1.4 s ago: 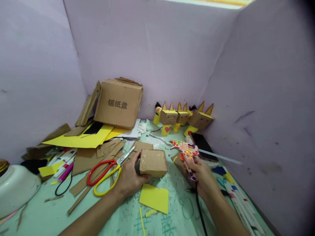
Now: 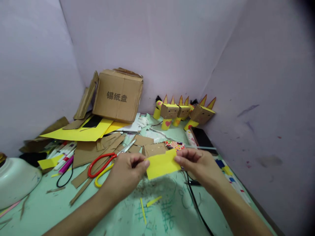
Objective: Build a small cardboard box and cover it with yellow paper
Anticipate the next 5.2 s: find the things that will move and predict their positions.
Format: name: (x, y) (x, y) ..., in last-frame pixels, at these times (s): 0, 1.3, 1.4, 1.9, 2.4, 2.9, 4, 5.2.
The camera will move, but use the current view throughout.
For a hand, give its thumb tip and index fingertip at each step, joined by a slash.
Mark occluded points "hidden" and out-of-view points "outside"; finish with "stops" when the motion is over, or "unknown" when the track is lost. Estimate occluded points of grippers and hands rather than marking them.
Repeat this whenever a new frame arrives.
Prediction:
small cardboard box: (155, 150) (155, 150) (155, 150) (155, 150) (150, 158) (149, 159) (165, 173) (168, 177)
notched yellow paper rectangle: (163, 165) (160, 153) (159, 153) (158, 153) (155, 154) (155, 154) (161, 170) (167, 179)
left hand: (151, 161)/(149, 170) (150, 148)/(145, 154) (149, 148)/(144, 154) (146, 166)/(136, 147) (154, 174)/(146, 147) (153, 173)/(146, 147) (147, 158)/(149, 151) (164, 192)/(156, 158)
right hand: (172, 159)/(174, 160) (167, 147)/(171, 151) (166, 148)/(172, 151) (178, 153)/(175, 141) (157, 165)/(149, 156) (156, 167)/(149, 156) (173, 163)/(170, 156) (169, 172)/(171, 154)

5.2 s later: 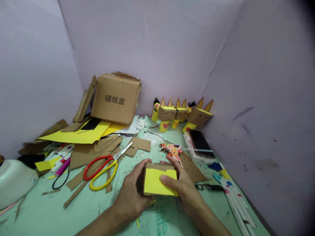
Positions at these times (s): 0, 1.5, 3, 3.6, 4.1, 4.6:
small cardboard box: (160, 180) (161, 171) (151, 169) (155, 170) (155, 173) (154, 173)
notched yellow paper rectangle: (160, 182) (160, 177) (152, 162) (156, 165) stops
left hand: (157, 196)/(151, 161) (146, 171)/(142, 152) (142, 161)/(138, 156) (137, 168)/(140, 170) (137, 168)/(141, 166) (137, 175)/(140, 157)
right hand: (162, 175)/(167, 157) (163, 175)/(171, 151) (158, 184)/(166, 153) (157, 180)/(165, 154) (158, 182)/(164, 151) (179, 170)/(180, 165)

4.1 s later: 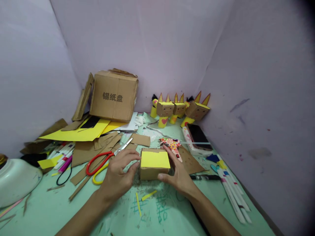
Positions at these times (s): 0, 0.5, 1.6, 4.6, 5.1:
left hand: (136, 161)/(141, 159) (137, 168)/(139, 151) (133, 167)/(133, 174) (156, 181)/(148, 147) (141, 173)/(142, 141)
right hand: (157, 174)/(163, 145) (177, 162)/(178, 157) (153, 172)/(165, 142) (159, 177)/(159, 149) (150, 193)/(169, 144)

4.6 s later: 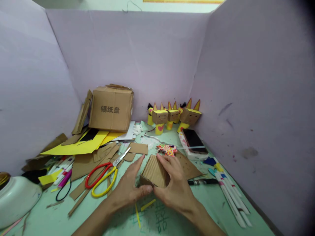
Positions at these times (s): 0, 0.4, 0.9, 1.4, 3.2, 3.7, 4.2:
small cardboard box: (154, 173) (146, 172) (161, 163) (162, 164) hidden (173, 172) (170, 163)
red and yellow handled scissors: (105, 176) (105, 176) (105, 176) (106, 171) (130, 182) (130, 184) hidden
left hand: (153, 188)/(145, 155) (136, 181)/(138, 150) (143, 191)/(146, 164) (100, 182)/(109, 168) (125, 188)/(137, 166) (123, 192)/(138, 169) unknown
right hand: (156, 184)/(155, 157) (147, 201)/(163, 151) (156, 175)/(167, 152) (159, 174)/(170, 154) unknown

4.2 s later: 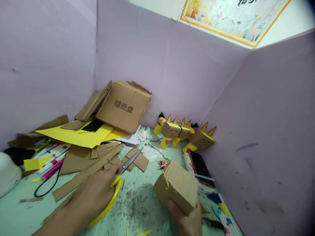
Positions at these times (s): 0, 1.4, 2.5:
small cardboard box: (177, 188) (158, 192) (150, 189)
notched yellow paper rectangle: hidden (159, 184) (152, 181)
right hand: (170, 199)/(184, 180) (158, 197)/(164, 169) (156, 199)/(165, 169)

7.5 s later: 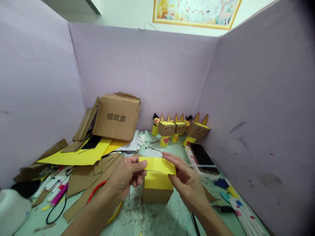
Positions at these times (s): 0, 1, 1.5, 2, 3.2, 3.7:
left hand: (151, 160)/(146, 169) (148, 164)/(141, 169) (148, 166)/(140, 170) unknown
right hand: (168, 175)/(166, 158) (168, 164)/(173, 160) (166, 165)/(171, 162) (166, 163)/(171, 161) (165, 167)/(164, 165) (167, 168)/(170, 165)

